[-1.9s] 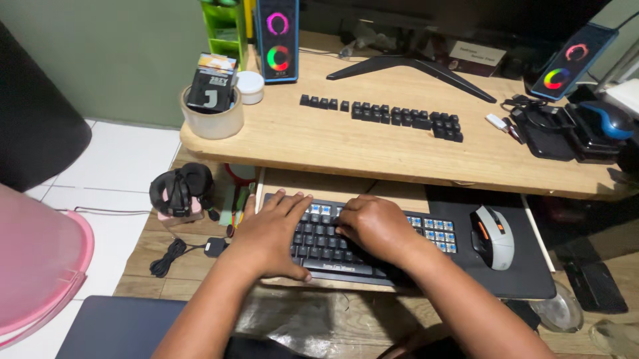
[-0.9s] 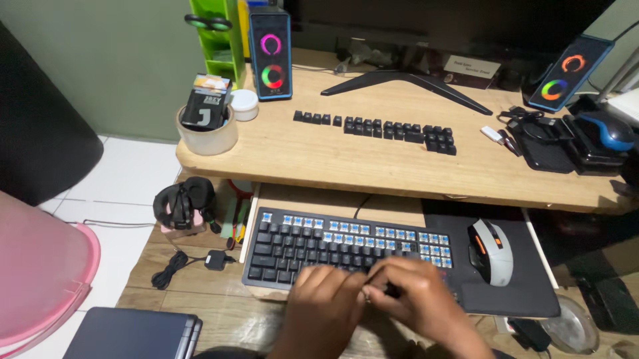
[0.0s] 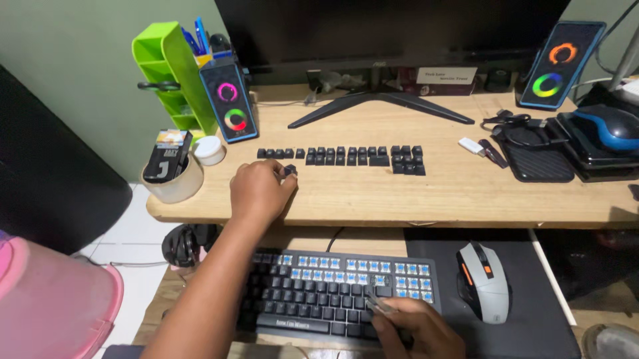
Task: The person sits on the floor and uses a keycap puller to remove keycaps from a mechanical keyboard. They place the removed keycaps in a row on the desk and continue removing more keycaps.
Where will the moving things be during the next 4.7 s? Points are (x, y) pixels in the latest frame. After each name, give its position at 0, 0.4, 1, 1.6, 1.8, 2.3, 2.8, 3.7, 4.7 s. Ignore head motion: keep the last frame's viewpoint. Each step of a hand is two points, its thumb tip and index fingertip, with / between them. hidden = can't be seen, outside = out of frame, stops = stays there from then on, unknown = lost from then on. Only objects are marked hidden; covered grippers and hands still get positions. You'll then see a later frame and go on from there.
keycap puller: (379, 307) (386, 306) (380, 298) (375, 295) (373, 297) (379, 298) (355, 287) hidden (316, 337)
black keycap: (290, 171) (309, 166) (293, 172) (298, 179) (294, 165) (298, 160) stops
left hand: (295, 174)/(282, 175) (301, 177)/(290, 155) (303, 175)/(296, 171) (299, 186)/(287, 180) (299, 168)/(287, 170) (296, 166)/(289, 166) (286, 206)/(278, 190) (258, 338)/(253, 246) (310, 358)/(297, 334)
right hand: (378, 313)/(387, 314) (385, 311)/(391, 309) (380, 308)/(387, 305) (374, 304)/(382, 304) (375, 304)/(384, 305) (376, 303)/(383, 305) (357, 297)/(363, 293) (284, 282)/(289, 274) (317, 354)/(325, 350)

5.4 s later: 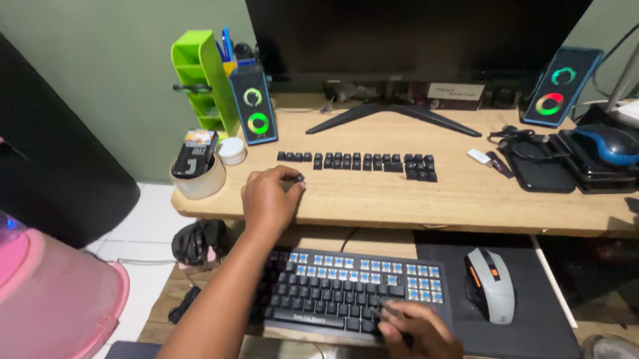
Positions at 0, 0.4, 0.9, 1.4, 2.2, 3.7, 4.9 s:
keycap puller: (390, 312) (392, 308) (393, 307) (392, 304) (329, 277) hidden (402, 289)
black keycap: (299, 178) (300, 180) (299, 168) (303, 166) stops
left hand: (303, 187)/(295, 179) (301, 188)/(292, 181) (307, 174)/(290, 172) (300, 169)/(296, 170) (270, 323)/(255, 244) (270, 332)/(277, 246) (340, 264)/(336, 250)
right hand: (384, 321)/(393, 319) (387, 316)/(398, 314) (389, 315)/(399, 313) (392, 312)/(400, 311) (319, 283)/(328, 273) (294, 277)/(296, 267) (398, 297)/(407, 299)

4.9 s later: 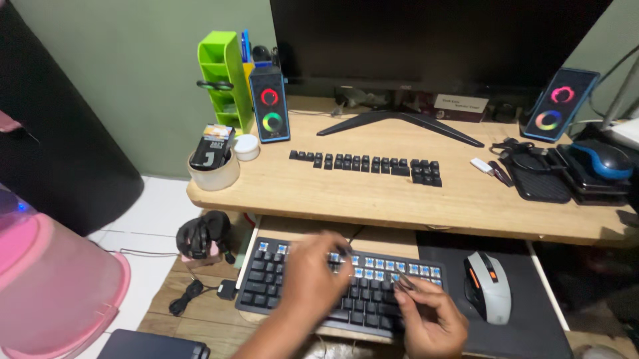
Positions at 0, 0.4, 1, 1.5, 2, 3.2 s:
keycap puller: (404, 284) (407, 288) (396, 289) (393, 291) (339, 272) hidden
black keycap: (344, 249) (303, 167) (303, 162) (306, 160) (307, 168) (307, 168)
left hand: (349, 258)/(346, 245) (313, 175)/(297, 166) (308, 166)/(298, 165) (306, 164)/(299, 164) (288, 297)/(274, 228) (269, 327)/(274, 247)
right hand: (401, 292)/(410, 293) (403, 296)/(413, 300) (394, 297)/(403, 300) (393, 300)/(402, 303) (335, 276)/(341, 272) (288, 275)/(291, 265)

